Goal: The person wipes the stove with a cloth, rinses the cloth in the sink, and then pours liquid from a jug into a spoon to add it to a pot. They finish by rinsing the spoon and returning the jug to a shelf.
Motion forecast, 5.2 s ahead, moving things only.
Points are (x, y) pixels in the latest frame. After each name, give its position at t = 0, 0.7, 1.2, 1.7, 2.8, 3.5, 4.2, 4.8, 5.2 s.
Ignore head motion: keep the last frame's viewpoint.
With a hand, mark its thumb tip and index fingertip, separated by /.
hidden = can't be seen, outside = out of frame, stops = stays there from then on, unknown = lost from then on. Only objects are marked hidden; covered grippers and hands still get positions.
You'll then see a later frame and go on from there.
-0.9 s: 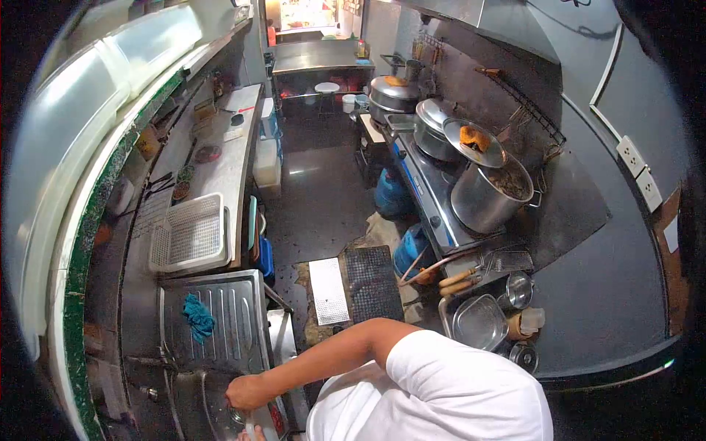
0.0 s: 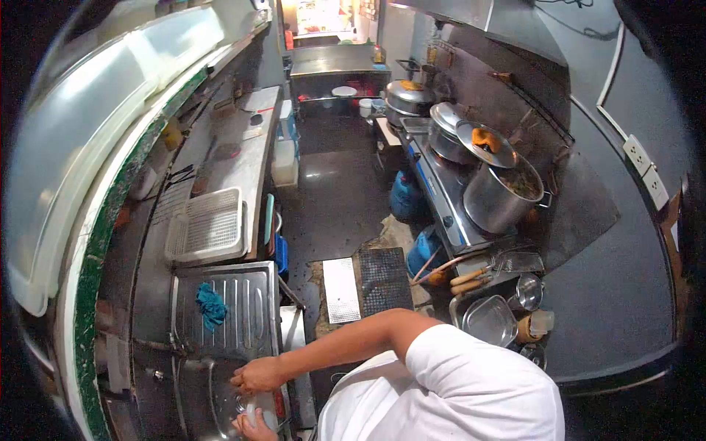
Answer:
plastic jug with red label: (260, 419) (267, 392) hidden hidden (267, 380) (277, 393) outside hidden hidden
flat metal stockpot lid: (487, 144) (487, 144) hidden hidden (513, 181) hidden hidden hidden hidden
orange cloth: (485, 139) (485, 139) hidden hidden (513, 174) hidden hidden hidden hidden
right hand: (257, 393)/(246, 383) (308, 259)/(311, 256) unknown

